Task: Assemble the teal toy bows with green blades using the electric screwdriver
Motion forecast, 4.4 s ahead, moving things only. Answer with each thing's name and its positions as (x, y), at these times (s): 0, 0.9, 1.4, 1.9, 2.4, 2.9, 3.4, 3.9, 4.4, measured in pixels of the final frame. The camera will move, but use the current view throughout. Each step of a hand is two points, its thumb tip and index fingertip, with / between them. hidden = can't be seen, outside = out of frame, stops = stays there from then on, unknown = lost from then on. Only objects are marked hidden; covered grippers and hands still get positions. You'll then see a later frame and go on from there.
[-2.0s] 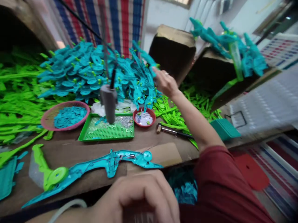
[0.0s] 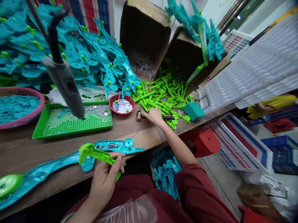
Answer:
green blade half with wire channel: (100, 155) (94, 177) (109, 189) (100, 190) (100, 187) (106, 183) (104, 192) (104, 157) (88, 159)
left hand: (117, 158)/(119, 159) (118, 174)/(111, 178) (117, 189)/(121, 183) (112, 191)/(107, 194) (111, 190)/(104, 198) (116, 189)/(106, 200) (121, 176)/(109, 199) (110, 160)/(111, 167) (97, 161)/(100, 172)
right hand: (143, 111)/(148, 116) (118, 180)/(120, 182) (120, 165)/(119, 169) (107, 175)/(110, 180) (107, 178)/(108, 179) (110, 176)/(115, 177) (112, 175)/(112, 177) (122, 143)/(120, 144) (121, 141)/(119, 141)

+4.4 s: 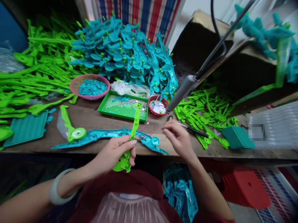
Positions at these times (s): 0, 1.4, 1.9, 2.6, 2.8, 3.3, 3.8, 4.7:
green blade half with wire channel: (132, 136) (141, 139) (138, 144) (144, 141) (145, 140) (157, 141) (238, 144) (172, 141)
left hand: (139, 141)/(136, 151) (142, 142)/(140, 155) (144, 141)/(141, 149) (144, 144)/(142, 151) (143, 145)/(143, 149) (149, 141)/(153, 142) (172, 144)/(173, 145) (150, 147)/(151, 150)
right hand: (159, 133)/(155, 132) (149, 132)/(148, 134) (149, 135)/(144, 135) (150, 138)/(147, 137) (150, 139)/(146, 138) (167, 140)/(168, 138) (225, 136)/(223, 137) (178, 129)/(181, 131)

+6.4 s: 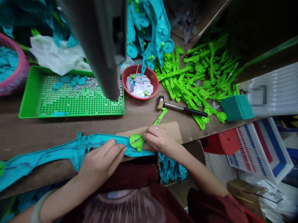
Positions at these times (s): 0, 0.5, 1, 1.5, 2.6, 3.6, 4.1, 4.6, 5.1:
green blade half with wire channel: (144, 136) (143, 137) (143, 137) (142, 137) (148, 131) (139, 138) (146, 130) stops
translucent plastic blade insert: hidden hidden hidden hidden hidden hidden hidden (186, 48) (186, 76)
left hand: (125, 150)/(124, 151) (125, 154)/(128, 155) (126, 154)/(128, 156) (124, 149)/(123, 152) (121, 143)/(119, 144) (127, 154)/(126, 142) unknown
right hand: (146, 138)/(145, 140) (142, 138)/(141, 140) (143, 139)/(141, 141) (143, 140)/(143, 143) (132, 140)/(138, 140) (148, 123)/(146, 123) (161, 6)/(164, 2) (189, 63)/(192, 56) (187, 99)/(186, 90)

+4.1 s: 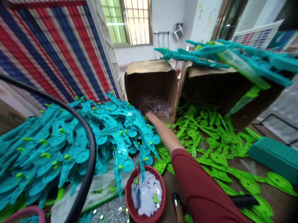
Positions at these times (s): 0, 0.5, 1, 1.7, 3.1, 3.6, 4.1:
translucent plastic blade insert: hidden (170, 141) (187, 170) (231, 219) outside outside outside
green blade cover with round disc: hidden hidden hidden hidden hidden (198, 120) outside
right hand: (142, 117)/(143, 113) (177, 156)/(177, 147) (204, 203)/(194, 182) outside outside (189, 119)/(191, 118) outside

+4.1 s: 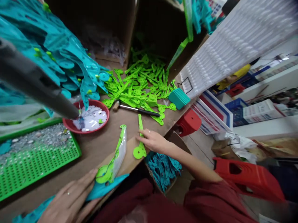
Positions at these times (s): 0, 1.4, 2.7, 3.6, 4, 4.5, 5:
green blade cover with round disc: (140, 138) (113, 163) (107, 171) (92, 175) stops
grey electric screwdriver: (35, 84) (35, 84) (35, 84) (68, 115) (63, 116) (48, 192) hidden
teal toy bow body: (43, 209) outside outside outside outside outside outside
left hand: (94, 204)/(100, 180) (98, 205)/(100, 186) (99, 198)/(108, 179) (92, 203)/(102, 180) (94, 199)/(101, 178) (44, 222)/(36, 206) outside/(64, 222)
right hand: (143, 145)/(137, 142) (109, 194)/(105, 174) (106, 153)/(118, 168) outside/(5, 142) outside unknown

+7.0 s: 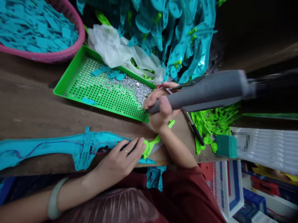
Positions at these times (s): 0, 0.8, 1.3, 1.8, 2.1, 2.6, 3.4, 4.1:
grey electric screwdriver: (200, 94) (186, 84) (251, 166) (224, 156) (198, 89) (190, 87) (225, 124) (238, 106)
teal toy bow body: (85, 149) (78, 150) (80, 151) (80, 150) (78, 150) (78, 149) (85, 148) (93, 165)
left hand: (134, 155)/(145, 145) (134, 158)/(143, 148) (133, 159)/(143, 150) (133, 161)/(142, 151) (132, 160)/(143, 150) (131, 159)/(142, 150) (131, 161)/(145, 153) (59, 181)/(81, 162)
right hand: (166, 101)/(170, 88) (150, 90)/(155, 86) (211, 158)/(218, 140) (187, 163)/(176, 137) (163, 93)/(166, 83) (158, 93)/(166, 83) (194, 124)/(193, 114) (162, 153)/(173, 144)

